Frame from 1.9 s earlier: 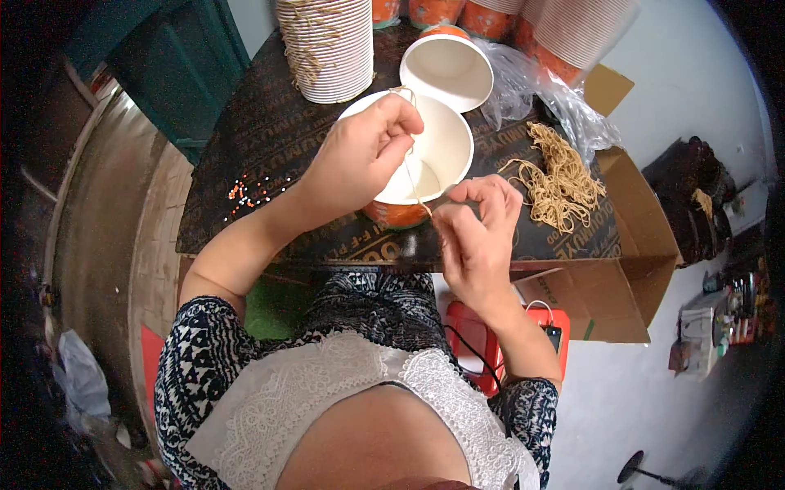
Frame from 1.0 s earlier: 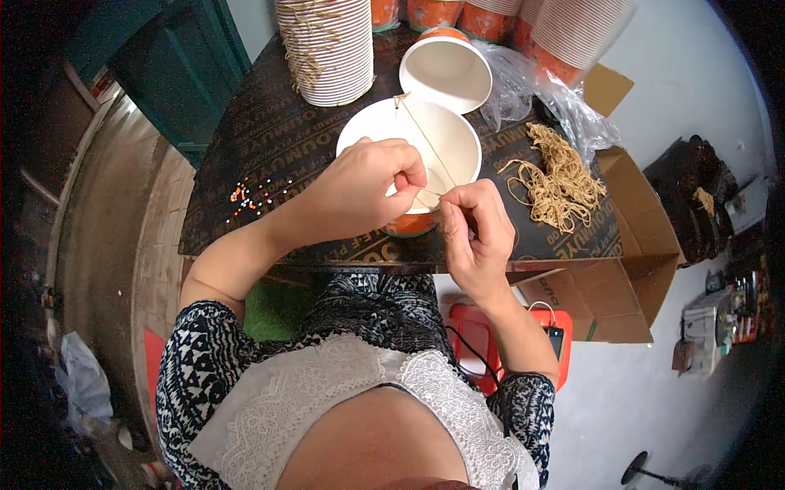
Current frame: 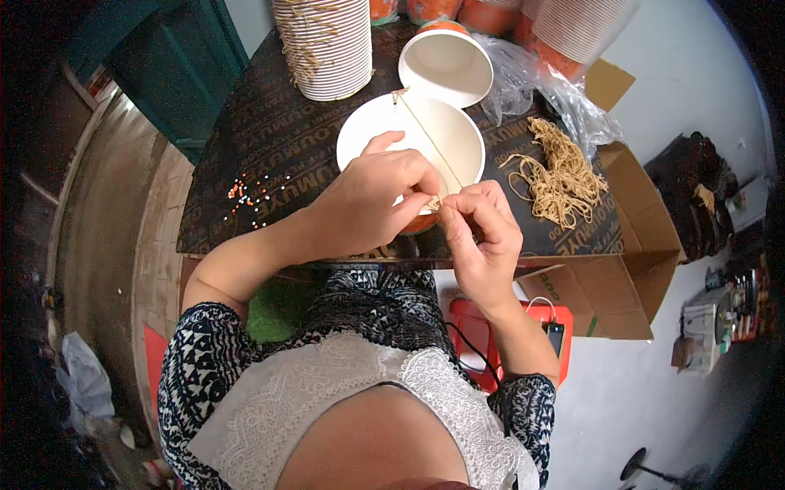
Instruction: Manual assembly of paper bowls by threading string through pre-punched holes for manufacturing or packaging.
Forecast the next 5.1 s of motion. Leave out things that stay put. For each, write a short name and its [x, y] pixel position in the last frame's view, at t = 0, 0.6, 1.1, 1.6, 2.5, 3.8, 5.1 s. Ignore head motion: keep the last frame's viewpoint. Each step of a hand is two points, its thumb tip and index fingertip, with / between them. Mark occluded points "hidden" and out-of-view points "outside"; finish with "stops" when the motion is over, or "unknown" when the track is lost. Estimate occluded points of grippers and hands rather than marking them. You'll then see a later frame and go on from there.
orange paper bowl with white interior: [411, 157] [418, 163] [418, 157] [408, 142] outside hidden hidden
orange paper bowl with white interior: [445, 69] [445, 69] [445, 69] [445, 69] [445, 69] [445, 65] [419, 74]
short stack of nested orange paper bowls: [445, 61] [445, 61] [445, 61] [445, 61] [445, 61] [444, 56] [418, 63]
piece of tan twine: [439, 153] [453, 154] [469, 149] [444, 128] hidden hidden hidden
left hand: [419, 200]/[422, 192] [418, 209]/[415, 207] [326, 160]/[316, 133] [364, 179]/[366, 168] unknown
right hand: [443, 211]/[445, 207] [479, 202]/[482, 206] [462, 215]/[464, 211] [438, 198]/[443, 187] [486, 210]/[482, 203] [476, 218]/[475, 216] [477, 211]/[473, 211]

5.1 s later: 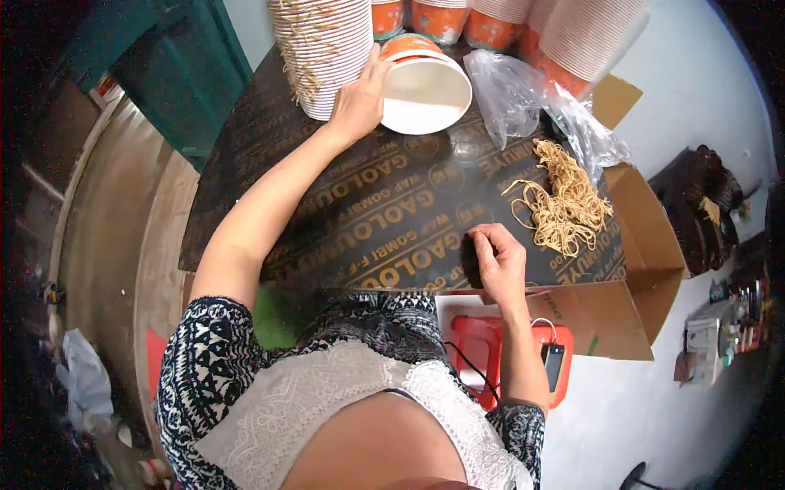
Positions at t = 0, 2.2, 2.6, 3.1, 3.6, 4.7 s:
orange paper bowl with white interior: [422, 93] [384, 178] stops
short stack of nested orange paper bowls: [421, 82] [445, 104] stops
piece of tan twine: hidden hidden hidden [577, 254] [580, 258] [336, 270]
left hand: [375, 88]/[387, 63] [291, 142]/[305, 163] [246, 196]/[265, 215] [261, 212]/[280, 236] [348, 271]/[359, 283] [191, 319]/[200, 311]
right hand: [479, 235]/[475, 235] [505, 195]/[506, 184] [587, 256]/[588, 250] [580, 259]/[582, 254] [586, 247]/[590, 250] [533, 223]/[533, 220]

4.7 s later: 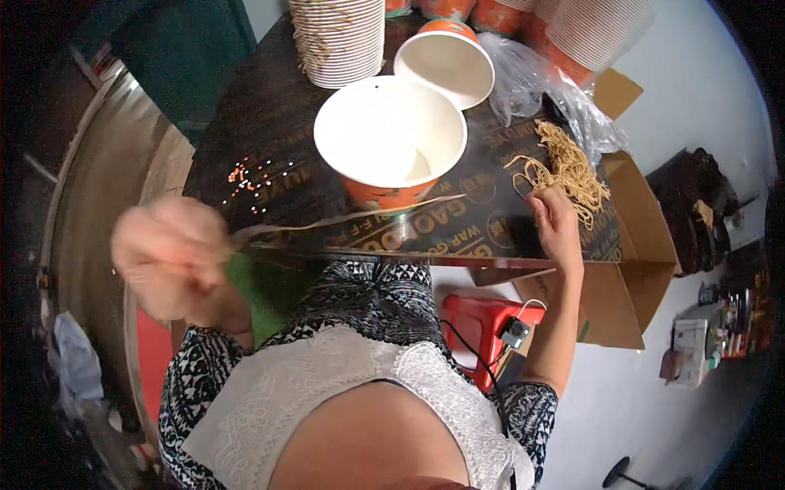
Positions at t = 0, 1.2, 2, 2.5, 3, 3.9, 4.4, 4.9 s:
piece of tan twine: [343, 218] [436, 224] [433, 217] [430, 206] [413, 192] [445, 192] [445, 187] [448, 179]
left hand: [182, 268]/[192, 261] [353, 161]/[342, 162] [390, 130]/[400, 126] [404, 183]/[394, 187] [420, 164]/[417, 177] [433, 190]/[433, 189] [432, 194]/[443, 187] [439, 183]/[439, 176]
right hand: [533, 199]/[533, 196] [425, 220]/[430, 227] [416, 204]/[424, 211] [416, 197]/[421, 200] [416, 206]/[419, 205] [461, 191]/[455, 190] [470, 198]/[456, 192] [455, 195]/[456, 169]

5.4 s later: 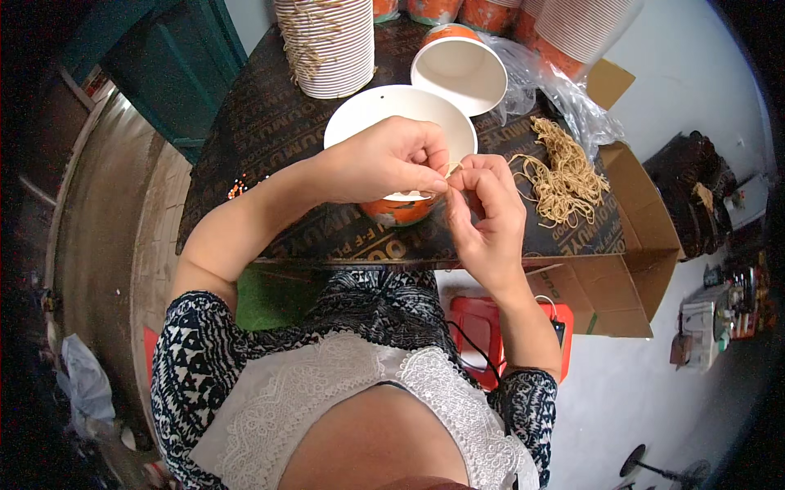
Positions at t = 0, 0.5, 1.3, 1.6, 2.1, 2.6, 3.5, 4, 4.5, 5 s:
orange paper bowl with white interior: [400, 152] [404, 157] [413, 154] [413, 154] [413, 154] [413, 154] [379, 157] [393, 153] [400, 153] [401, 154]
left hand: [439, 189]/[437, 179] [437, 191]/[435, 183] [427, 175]/[423, 170] [429, 179]/[422, 173] [429, 188]/[424, 183] [441, 179]/[434, 182] [434, 178]/[429, 184] [436, 193]/[432, 191] [448, 181]/[439, 187] [445, 181]/[436, 191]
right hand: [450, 192]/[455, 183] [442, 206]/[448, 197] [458, 186]/[452, 171] [451, 193]/[448, 177] [453, 192]/[448, 181] [441, 195]/[446, 183] [475, 171]/[462, 169] [467, 173]/[455, 175] [473, 181]/[472, 169] [450, 196]/[456, 187]

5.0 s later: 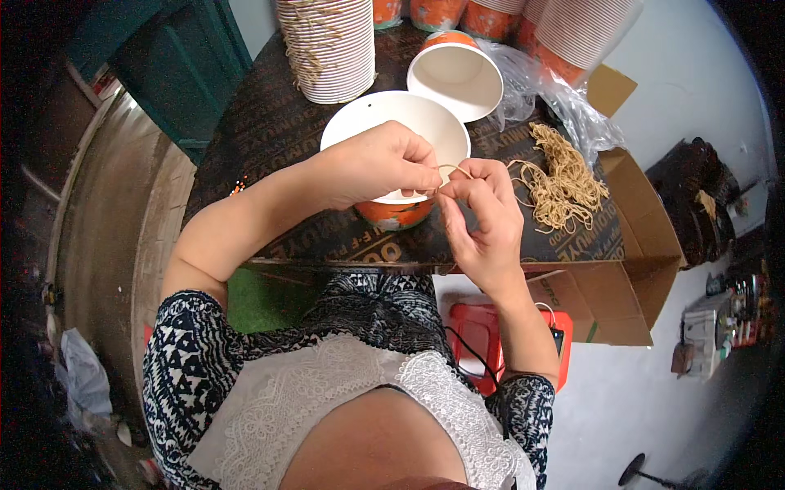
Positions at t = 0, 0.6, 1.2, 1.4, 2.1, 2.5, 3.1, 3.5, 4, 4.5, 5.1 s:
orange paper bowl with white interior: [395, 157] [396, 157] [395, 154] [395, 154] [395, 154] [395, 154] [395, 154] [395, 154] [395, 154] [396, 158] [359, 151]
piece of tan twine: [451, 169] [447, 170] [445, 176] [444, 175] [436, 178] [435, 191] [432, 208] [430, 212] [422, 210] [449, 200] [469, 159]
left hand: [439, 184]/[430, 195] [428, 189]/[426, 189] [434, 179]/[434, 171] [432, 180]/[434, 172] [417, 161]/[412, 164] [418, 174]/[422, 171] [429, 190]/[427, 182] [423, 196]/[423, 196] [415, 171]/[406, 175] [352, 122]/[376, 104] [406, 197]/[398, 177]
right hand: [444, 200]/[449, 191] [441, 197]/[447, 187] [444, 192]/[442, 180] [440, 192]/[441, 182] [445, 216]/[444, 210] [444, 197]/[448, 192] [441, 193]/[433, 202] [447, 196]/[432, 204] [438, 243]/[440, 235] [475, 211]/[471, 213] [547, 208]/[520, 176]

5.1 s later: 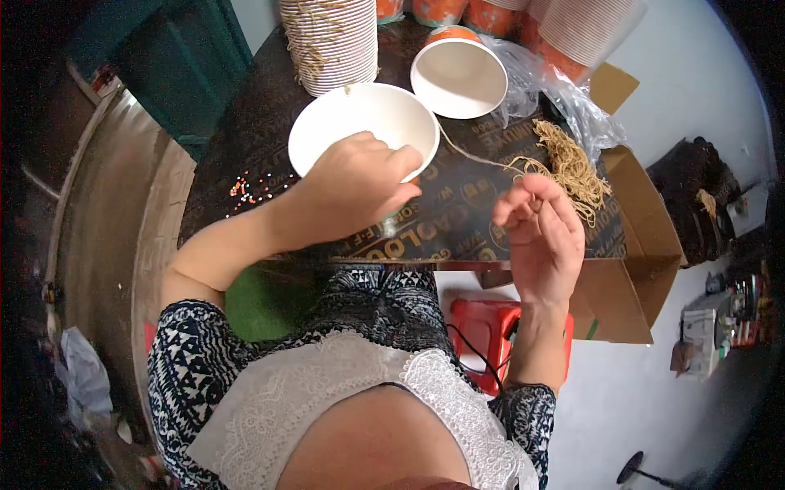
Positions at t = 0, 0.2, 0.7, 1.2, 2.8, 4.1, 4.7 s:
orange paper bowl with white interior: [364, 149] [384, 150] [384, 150] [384, 150] [386, 155] [371, 153] [376, 154]
piece of tan twine: [476, 158] [474, 157] [466, 203] [452, 201] [432, 199] [427, 169] [419, 161]
left hand: [411, 195]/[404, 175] [437, 192]/[444, 169] [437, 225]/[439, 214] [412, 236]/[422, 225] [408, 199]/[405, 198] [399, 160]/[389, 168] [419, 178]/[421, 177]
right hand: [552, 209]/[526, 176] [559, 203]/[502, 153] [535, 216]/[483, 165] [438, 243]/[441, 230] [420, 209]/[428, 209] [434, 166]/[432, 154] [430, 155]/[425, 146]

